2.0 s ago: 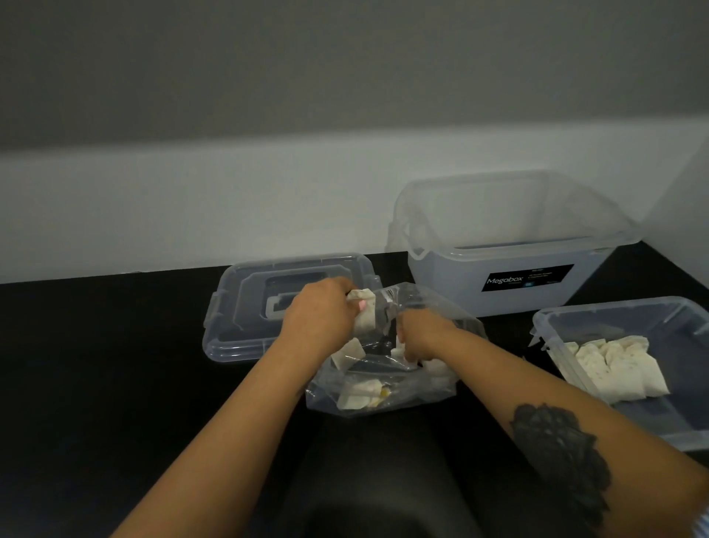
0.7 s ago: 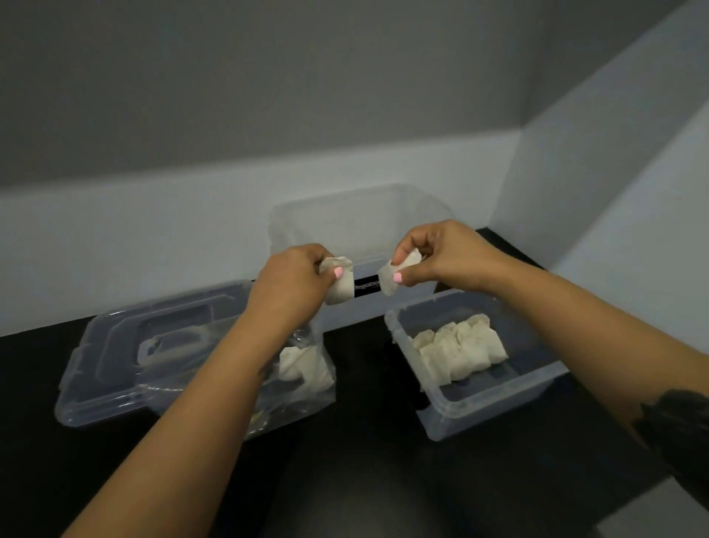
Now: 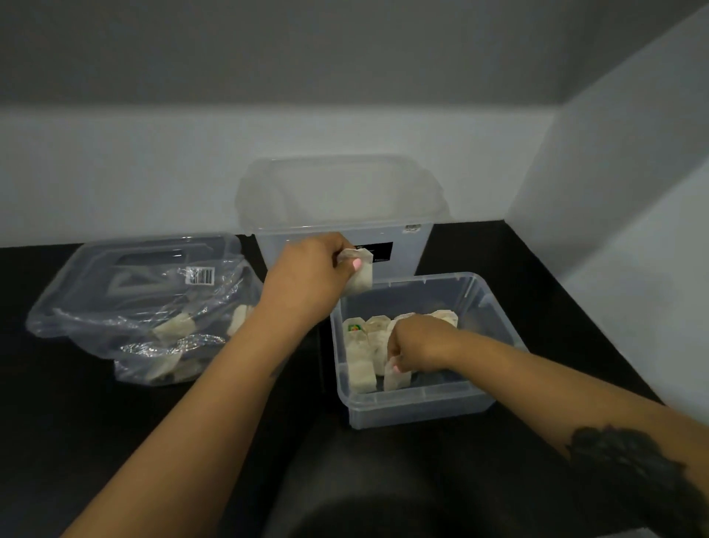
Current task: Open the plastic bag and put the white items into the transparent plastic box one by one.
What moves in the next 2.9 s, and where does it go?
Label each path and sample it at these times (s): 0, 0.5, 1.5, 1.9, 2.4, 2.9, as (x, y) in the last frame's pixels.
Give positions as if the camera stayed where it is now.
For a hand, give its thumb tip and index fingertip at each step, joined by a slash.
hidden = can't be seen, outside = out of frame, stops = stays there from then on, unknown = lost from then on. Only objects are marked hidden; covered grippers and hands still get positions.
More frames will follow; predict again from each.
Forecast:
white tea bag: (358, 271) (362, 282) (388, 287) (411, 311) (422, 372) (411, 364)
left hand: (353, 252)/(350, 255) (358, 262)/(353, 264) (387, 272)/(383, 275) (412, 291)/(410, 276) (395, 282)/(397, 262) (394, 282)/(396, 263)
right hand: (393, 364)/(387, 358) (392, 355)/(390, 340) (399, 272)/(391, 259) (416, 298)/(412, 291) (418, 354)/(412, 354) (406, 332)/(400, 335)

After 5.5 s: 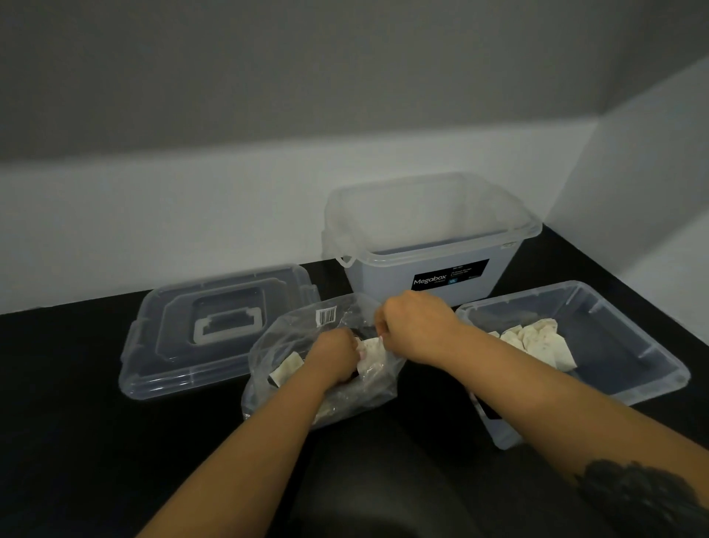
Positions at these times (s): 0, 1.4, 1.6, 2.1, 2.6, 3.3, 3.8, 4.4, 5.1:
clear plastic bag: (323, 361) (328, 370) (319, 374) (325, 364) stops
white tea bag: hidden (295, 347) (293, 338) (298, 305) (380, 280) (532, 287) (538, 307) (535, 317) (560, 340)
white tea bag: hidden hidden hidden (327, 309) (435, 264) (573, 349) (560, 369) (560, 367) (579, 367)
left hand: (357, 347)/(350, 351) (278, 337)/(284, 327) (272, 323)/(280, 315) (280, 289)/(288, 289) (366, 262)/(375, 264) (534, 270)/(536, 270) (542, 287)/(540, 286) (545, 302)/(537, 297) (549, 339)/(537, 328)
right hand: (391, 322)/(383, 327) (347, 349)/(343, 340) (337, 342)/(327, 335) (344, 294)/(321, 304) (433, 260)/(430, 257) (575, 338)/(555, 335) (557, 348)/(549, 346) (561, 343)/(549, 334) (577, 330)/(557, 326)

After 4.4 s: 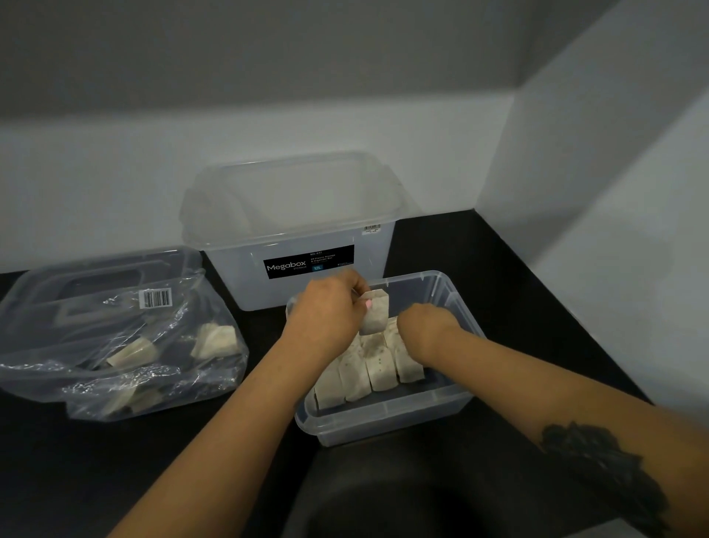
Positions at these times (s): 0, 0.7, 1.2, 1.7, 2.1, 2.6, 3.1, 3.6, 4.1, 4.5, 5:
white tea bag: (374, 311) (422, 335) (430, 362) (432, 368) (431, 368) (429, 358) stops
left hand: (370, 294)/(368, 289) (396, 334)/(390, 321) (401, 342)/(392, 330) (402, 353)/(387, 330) (405, 351)/(385, 332) (381, 327)/(376, 328) (356, 276)/(353, 277) (182, 251)/(191, 249) (153, 332)/(162, 334) (215, 332)/(210, 313) (203, 342)/(197, 338)
right hand: (416, 339)/(412, 329) (424, 325)/(410, 320) (430, 338)/(424, 338) (419, 343)/(407, 331) (413, 340)/(413, 325) (423, 308)/(423, 314) (370, 264)/(381, 264) (205, 251)/(218, 253) (159, 302)/(154, 305) (169, 292)/(175, 293) (192, 296)/(195, 293)

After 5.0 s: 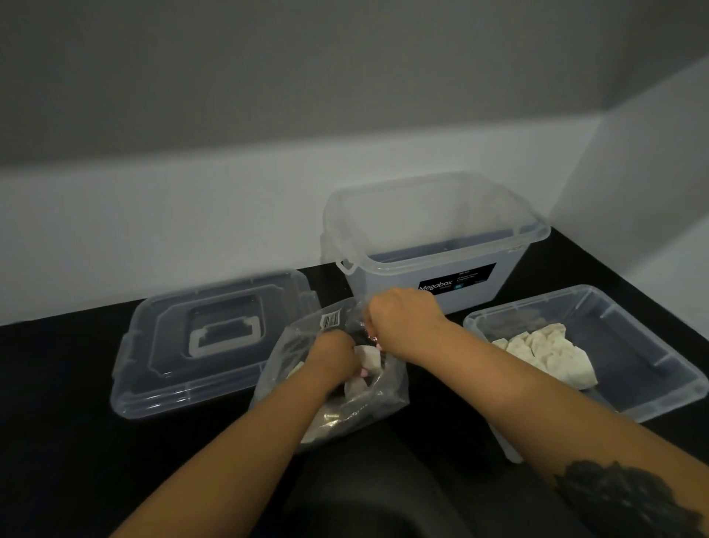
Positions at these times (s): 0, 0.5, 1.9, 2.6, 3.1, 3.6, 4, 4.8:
clear plastic bag: (335, 375) (332, 388) (407, 378) stops
white tea bag: (369, 358) (342, 337) (579, 307) (539, 415) (526, 413) (560, 411) stops
white tea bag: (356, 387) (339, 375) (490, 292) (540, 326) (546, 322) (540, 330) (554, 347) (531, 404)
left hand: (361, 365)/(347, 361) (348, 351)/(336, 338) (482, 261)/(473, 245) (530, 298)/(516, 282) (540, 297)/(525, 280) (535, 308)/(519, 289) (554, 318)/(546, 304) (548, 315)/(535, 295)
right hand: (379, 320)/(373, 316) (339, 335)/(342, 320) (516, 301)/(521, 301) (505, 410)/(488, 394) (494, 395)/(481, 375) (520, 383)/(515, 358) (537, 345)/(528, 335) (534, 390)/(522, 374)

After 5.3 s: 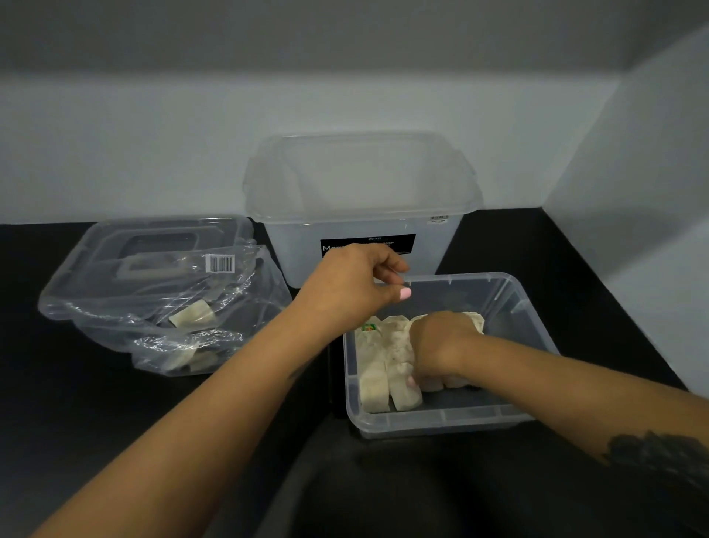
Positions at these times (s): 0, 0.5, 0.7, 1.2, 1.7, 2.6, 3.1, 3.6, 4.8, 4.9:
clear plastic bag: (194, 313) (194, 313) (194, 313) (184, 325) (188, 324) (187, 333) (170, 330) (190, 321) stops
white tea bag: hidden hidden hidden hidden hidden hidden (118, 303) (143, 228) (439, 386) (435, 385)
white tea bag: hidden hidden hidden hidden (156, 304) (120, 284) (129, 270) (115, 200) (423, 284) (425, 286)
white tea bag with yellow tag: hidden hidden hidden hidden (185, 362) (199, 323) (201, 347) stops
left hand: (410, 288)/(408, 266) (239, 235)/(247, 225) (187, 267)/(200, 259) (177, 343)/(204, 335) (154, 297)/(177, 281) (134, 289)/(139, 266) (156, 288)/(142, 260) (145, 191)/(147, 199) (421, 264)/(423, 261) (423, 267)/(422, 261)
right hand: (409, 372)/(417, 347) (303, 276)/(333, 275) (230, 271)/(252, 269) (213, 301)/(211, 306) (210, 321)/(210, 322) (195, 327)/(191, 319) (136, 321)/(145, 305) (154, 251)/(173, 237) (446, 384)/(444, 374) (444, 386)/(439, 373)

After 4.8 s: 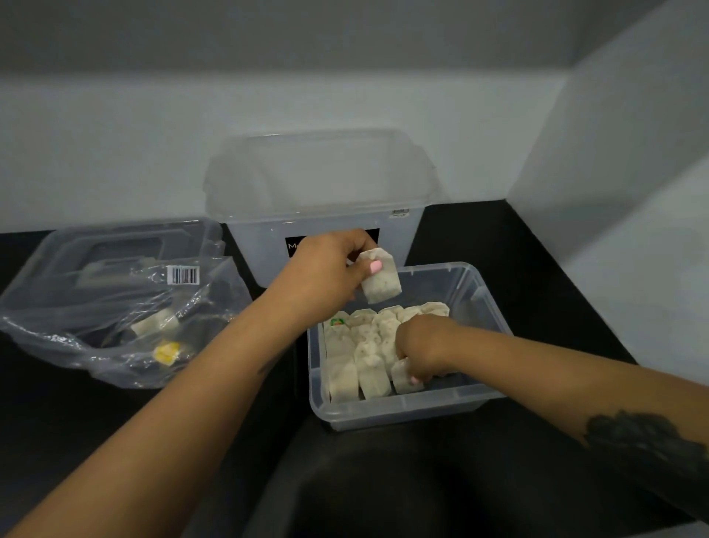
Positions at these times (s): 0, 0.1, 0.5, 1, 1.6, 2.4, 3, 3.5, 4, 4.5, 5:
clear plastic bag: (150, 325) (150, 325) (150, 325) (150, 325) (150, 325) (150, 325) (150, 325) (150, 325) (163, 326) (174, 338) (138, 334)
white tea bag: (380, 276) (382, 278) (381, 279) (388, 290) (435, 361) (428, 367) (442, 356) (442, 356) (442, 356) (442, 356) hidden
white tea bag: (154, 324) (154, 324) (154, 324) (154, 324) (154, 324) (154, 324) (154, 324) (154, 324) (162, 322) (171, 320) (133, 303)
white tea bag with yellow tag: (167, 353) (167, 353) (167, 353) (167, 353) (167, 353) (167, 353) (167, 353) (167, 353) (168, 349) (190, 330) (150, 268)
left hand: (380, 258)/(382, 254) (381, 260)/(382, 255) (383, 261)/(382, 256) (393, 279)/(390, 269) (403, 298)/(410, 288) (401, 302)/(406, 287) (379, 269)/(379, 258) (140, 259)/(154, 254) (143, 322)/(147, 318) (145, 321)/(152, 315) (130, 290)/(137, 283)
right hand: (414, 374)/(413, 364) (413, 375)/(408, 364) (400, 368)/(405, 336) (403, 323)/(405, 295) (433, 360)/(424, 344) (425, 352)/(427, 327) (404, 329)/(422, 294) (200, 271)/(228, 255) (161, 332)/(168, 330) (179, 328)/(165, 320) (136, 268)/(127, 251)

